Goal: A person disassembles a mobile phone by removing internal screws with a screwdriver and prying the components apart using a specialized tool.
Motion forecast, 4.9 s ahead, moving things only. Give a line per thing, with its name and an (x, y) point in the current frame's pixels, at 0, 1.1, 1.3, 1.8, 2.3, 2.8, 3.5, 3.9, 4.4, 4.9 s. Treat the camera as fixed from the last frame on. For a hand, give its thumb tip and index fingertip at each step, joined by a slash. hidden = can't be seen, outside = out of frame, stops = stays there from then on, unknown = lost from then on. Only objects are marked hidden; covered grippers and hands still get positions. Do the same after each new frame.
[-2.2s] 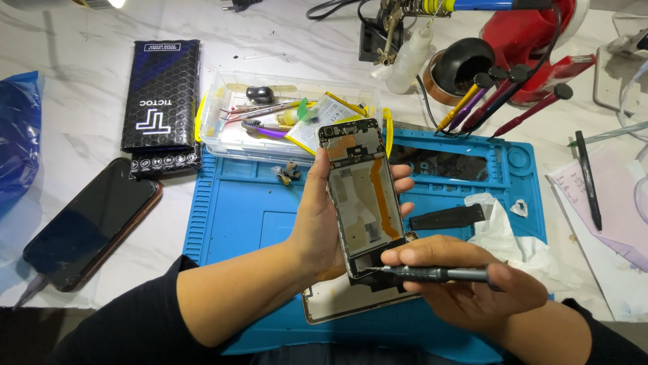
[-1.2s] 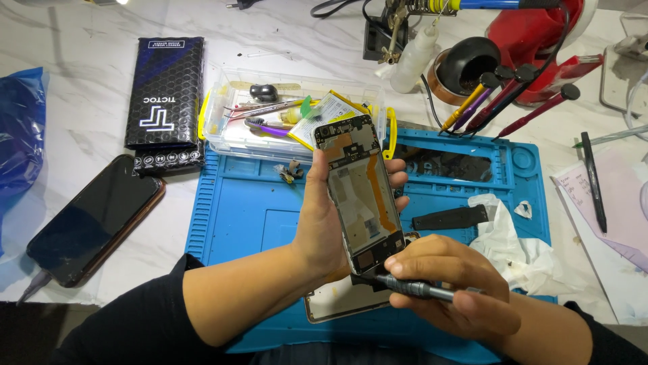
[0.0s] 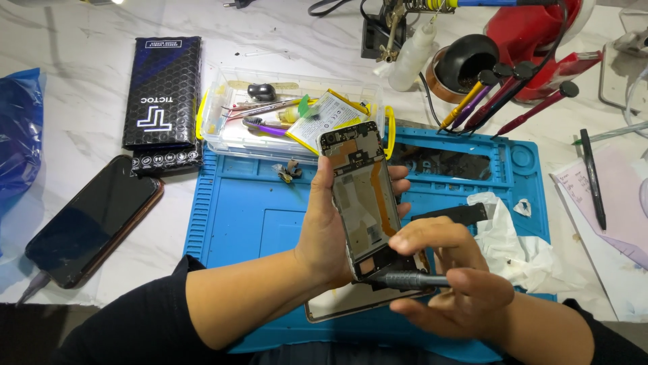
opened phone chassis: (364, 201) (324, 165) (332, 172) (345, 179) (343, 177) (346, 180) (347, 179) (332, 165) stops
dark grey precision screwdriver: (415, 280) (398, 269) (445, 280) (435, 285) (423, 280) (418, 270) (425, 269) (411, 251) stops
small black speaker module: (383, 263) (363, 222) (367, 231) (376, 238) (373, 235) (373, 237) (372, 238) hidden hidden hidden
left hand: (318, 158)/(393, 163) (267, 140)/(352, 121) (277, 142)/(364, 133) (293, 151)/(378, 146) (299, 153)/(363, 132) (302, 156)/(370, 141) (311, 161)/(373, 146) (305, 188)/(363, 134) (329, 225)/(340, 128) (323, 211)/(342, 128)
right hand: (394, 301)/(455, 273) (381, 283)/(382, 259) (413, 293)/(493, 270) (409, 289)/(479, 279) (404, 286)/(465, 292) (413, 279)/(458, 262) (417, 289)/(454, 260) (405, 267)/(432, 257) (397, 262)/(400, 217) (392, 257)/(390, 215)

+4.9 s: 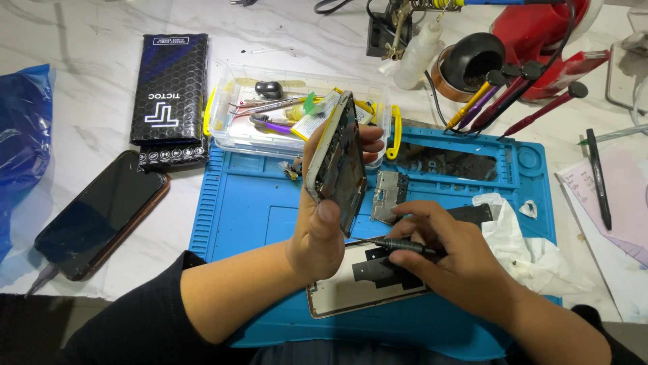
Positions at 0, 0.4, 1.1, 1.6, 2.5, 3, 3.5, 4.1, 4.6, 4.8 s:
opened phone chassis: (338, 162) (336, 161) (338, 160) (337, 163) (336, 169) (340, 176) (319, 159) (315, 152) stops
dark grey precision screwdriver: (413, 246) (413, 246) (426, 222) hidden hidden (419, 226) (409, 236) (399, 247) (405, 244) (407, 243)
small black speaker module: hidden hidden (355, 218) (354, 221) (356, 231) (363, 243) (354, 226) (356, 215) (350, 213) (349, 211)
left hand: (327, 205)/(346, 125) (325, 205)/(341, 122) (314, 172)/(370, 134) (312, 166)/(368, 136) (303, 155)/(371, 141) (290, 139)/(383, 140) (260, 133)/(356, 111) (262, 130)/(352, 109) (279, 155)/(342, 116) (278, 156)/(346, 120)
right hand: (394, 254)/(392, 213) (392, 255)/(393, 234) (439, 215)/(427, 194) (412, 223)/(423, 226) (405, 222)/(403, 210) (422, 221)/(408, 196) (417, 237)/(408, 204) (404, 265)/(395, 232) (393, 247)/(382, 225) (392, 246)/(381, 225)

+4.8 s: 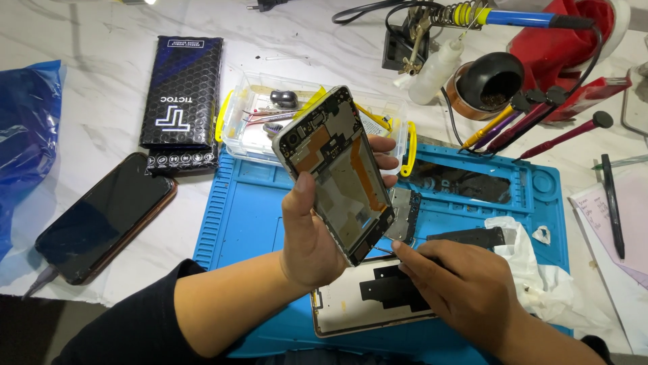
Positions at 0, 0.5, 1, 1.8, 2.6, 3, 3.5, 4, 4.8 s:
opened phone chassis: (336, 173) (345, 176) (409, 216) (396, 192) (381, 181) (378, 179) (367, 178) (365, 179) (381, 180)
left hand: (302, 175)/(371, 139) (320, 184)/(376, 142) (392, 272)/(423, 171) (387, 244)/(407, 158) (376, 216)/(395, 154) (371, 211)/(392, 154) (363, 205)/(387, 155) (359, 204)/(389, 159) (375, 212)/(393, 154)
right hand: (406, 267)/(396, 246) (403, 267)/(395, 241) (409, 275)/(392, 251) (400, 271)/(417, 251) (402, 271)/(408, 252) (396, 284)/(412, 242) (412, 263)/(408, 249) (405, 266)/(402, 249) (409, 266)/(410, 235)

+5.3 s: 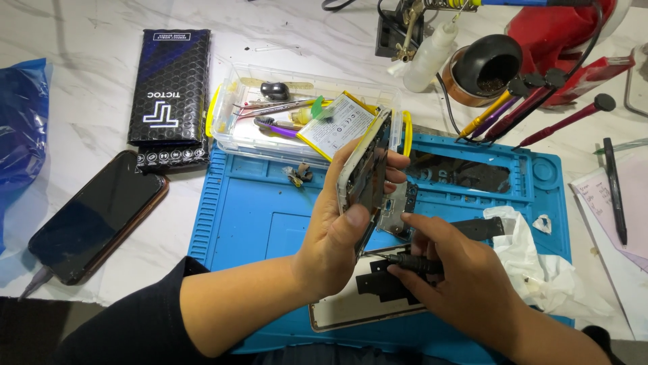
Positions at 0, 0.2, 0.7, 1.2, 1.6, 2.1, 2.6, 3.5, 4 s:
opened phone chassis: (366, 174) (359, 171) (341, 171) (340, 176) (337, 174) (335, 175) (342, 177) (348, 190) (348, 190)
black-handled flat pry tool: (473, 229) (473, 229) (473, 229) (473, 229) (473, 229) (473, 229) (441, 237) (517, 273) (509, 293)
small black speaker module: hidden hidden (367, 238) (366, 242) (366, 243) (379, 242) (378, 250) (379, 267) (378, 269)
left hand: (357, 209)/(378, 147) (351, 204)/(372, 139) (307, 148)/(382, 142) (305, 146)/(385, 147) (301, 146)/(385, 146) (302, 151)/(365, 123) (297, 146)/(376, 127) (290, 165)/(393, 132) (291, 163)/(398, 142)
right hand: (397, 272)/(405, 219) (400, 262)/(397, 231) (425, 235)/(423, 235) (420, 234)/(426, 238) (413, 241)/(415, 224) (374, 310)/(355, 301) (468, 244)/(439, 226) (498, 271)/(540, 261) (505, 285)/(510, 272)

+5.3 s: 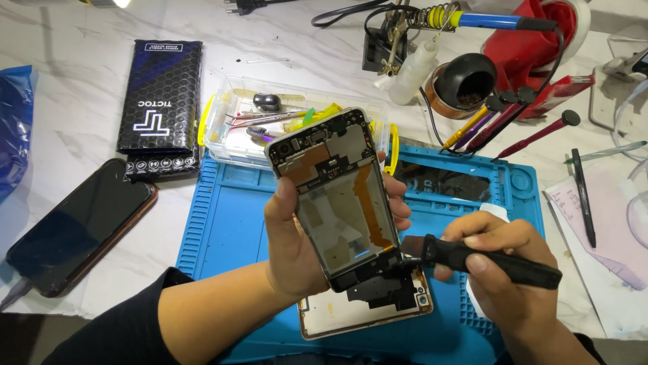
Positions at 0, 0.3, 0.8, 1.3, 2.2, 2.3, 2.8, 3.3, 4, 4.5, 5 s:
opened phone chassis: (335, 199) (342, 202) (372, 219) (391, 225) (360, 201) (357, 197) (345, 190) (341, 187) (349, 182) (346, 204) (382, 207)
black-handled flat pry tool: (481, 262) (484, 257) (472, 259) (449, 253) (445, 232) (452, 230) (453, 217) (446, 221) stops
small black speaker module: (367, 270) (369, 279) (366, 280) (362, 291) (356, 308) (356, 308) (356, 308) (350, 308) (419, 236) (403, 238) hidden
left hand: (282, 181)/(382, 168) (292, 168)/(390, 169) (327, 226)/(422, 217) (358, 242)/(419, 250) (318, 154)/(398, 170) (314, 156)/(396, 166) (300, 149)/(389, 150) (295, 146)/(381, 147) (327, 154)/(385, 149) (333, 165)/(378, 186) (379, 190)/(381, 154)
right hand: (473, 260)/(474, 248) (477, 263)/(482, 244) (438, 265)/(450, 254) (428, 268)/(447, 241) (430, 245)/(429, 225) (438, 241)/(438, 224) (447, 228)/(457, 205) (364, 313)/(355, 291) (414, 237)/(412, 224) (438, 244)/(444, 220) (423, 211)/(430, 185)

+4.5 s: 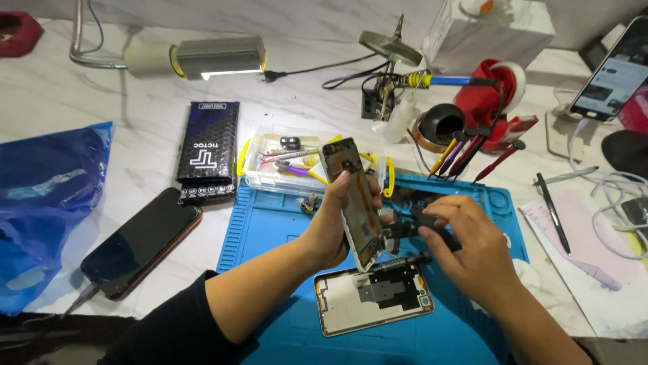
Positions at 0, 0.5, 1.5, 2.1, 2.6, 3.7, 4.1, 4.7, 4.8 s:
opened phone chassis: (354, 203) (381, 204) (413, 228) (414, 223) (420, 220) (417, 220) (415, 230) stops
left hand: (344, 173)/(377, 191) (377, 189)/(377, 168) (398, 204)/(405, 194) (382, 199)/(387, 179) (386, 201)/(391, 190) (387, 207)/(389, 195) (387, 209)/(383, 213) (387, 200)/(385, 216) (385, 196)/(386, 214)
right hand: (425, 232)/(427, 214) (410, 206)/(414, 189) (437, 186)/(430, 178) (440, 198)/(436, 171) (451, 194)/(454, 174) (451, 193)/(455, 176) (449, 205)/(452, 188) (450, 205)/(448, 193) (449, 200)/(448, 189)

